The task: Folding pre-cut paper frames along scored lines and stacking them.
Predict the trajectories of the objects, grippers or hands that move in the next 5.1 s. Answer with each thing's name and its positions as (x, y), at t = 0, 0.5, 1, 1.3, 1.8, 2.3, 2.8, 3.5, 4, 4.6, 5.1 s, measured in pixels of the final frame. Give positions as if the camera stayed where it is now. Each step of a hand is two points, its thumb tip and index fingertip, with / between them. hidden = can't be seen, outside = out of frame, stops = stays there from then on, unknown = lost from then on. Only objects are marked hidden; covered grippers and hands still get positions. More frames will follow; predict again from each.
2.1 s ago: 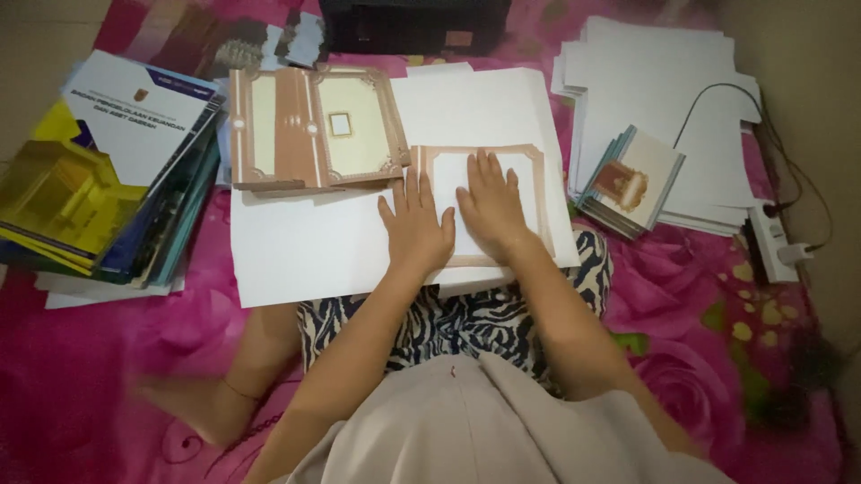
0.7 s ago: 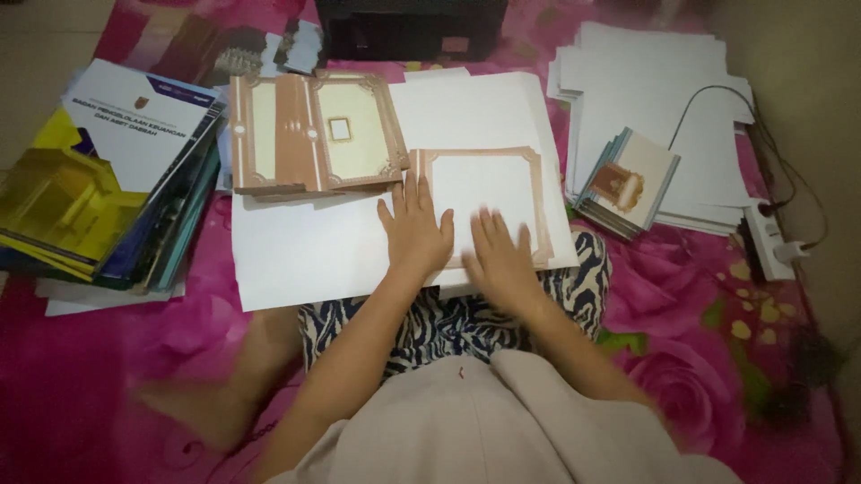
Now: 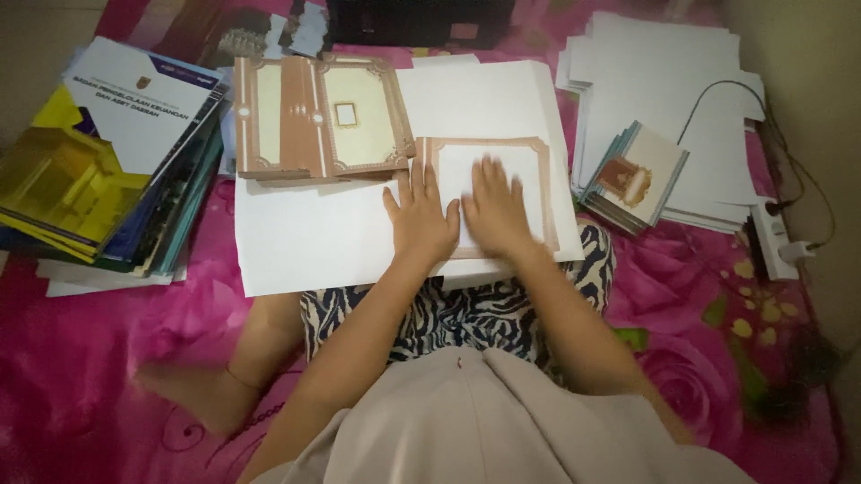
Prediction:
left hand: (456, 201)/(427, 171) (455, 203)/(426, 172) (456, 203)/(428, 173) (457, 203)/(428, 173) (455, 205)/(427, 175) (456, 204)/(427, 175) (460, 207)/(445, 176) (495, 227)/(484, 187) (511, 243)/(504, 198) (517, 265)/(506, 218) (513, 236)/(508, 188)
right hand: (466, 194)/(478, 166) (470, 233)/(480, 203) (465, 253)/(479, 218) (466, 181)/(476, 153) (464, 234)/(477, 201) (471, 246)/(482, 214) (471, 216)/(482, 185) (517, 205)/(531, 176) (528, 205)/(530, 176) (529, 205)/(529, 178) (533, 202)/(535, 175)

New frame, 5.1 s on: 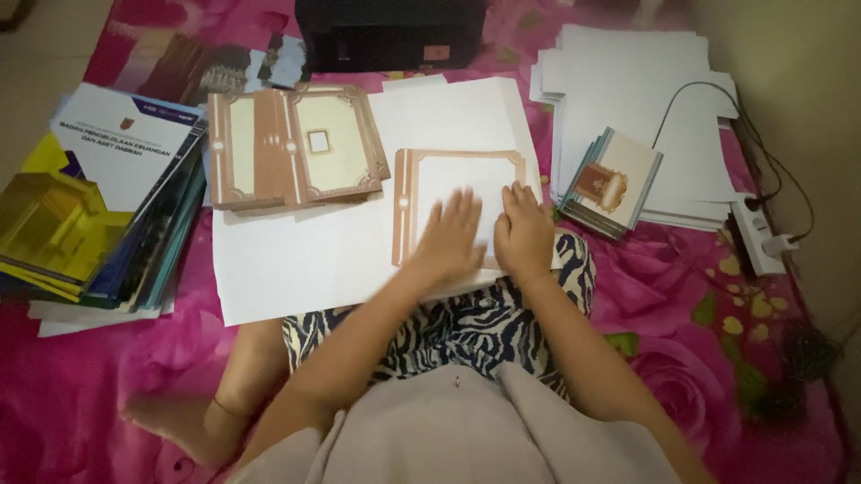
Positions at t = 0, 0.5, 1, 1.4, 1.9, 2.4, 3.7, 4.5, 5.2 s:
left hand: (485, 247)/(478, 201) (478, 188)/(470, 153) (442, 268)/(416, 230) (479, 191)/(470, 158) (480, 189)/(470, 157) (484, 220)/(477, 182) (479, 195)/(469, 161) (469, 233)/(454, 197) (481, 212)/(474, 174)

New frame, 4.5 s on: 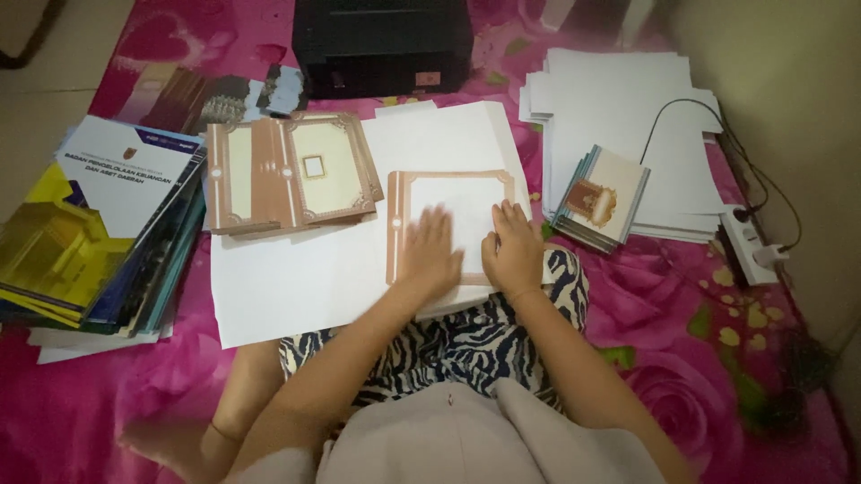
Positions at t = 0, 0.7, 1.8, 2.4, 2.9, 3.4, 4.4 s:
left hand: (462, 248)/(446, 214) (472, 227)/(465, 191) (480, 248)/(475, 212) (423, 290)/(410, 252) (471, 201)/(462, 170) (470, 223)/(463, 186) (448, 294)/(442, 255)

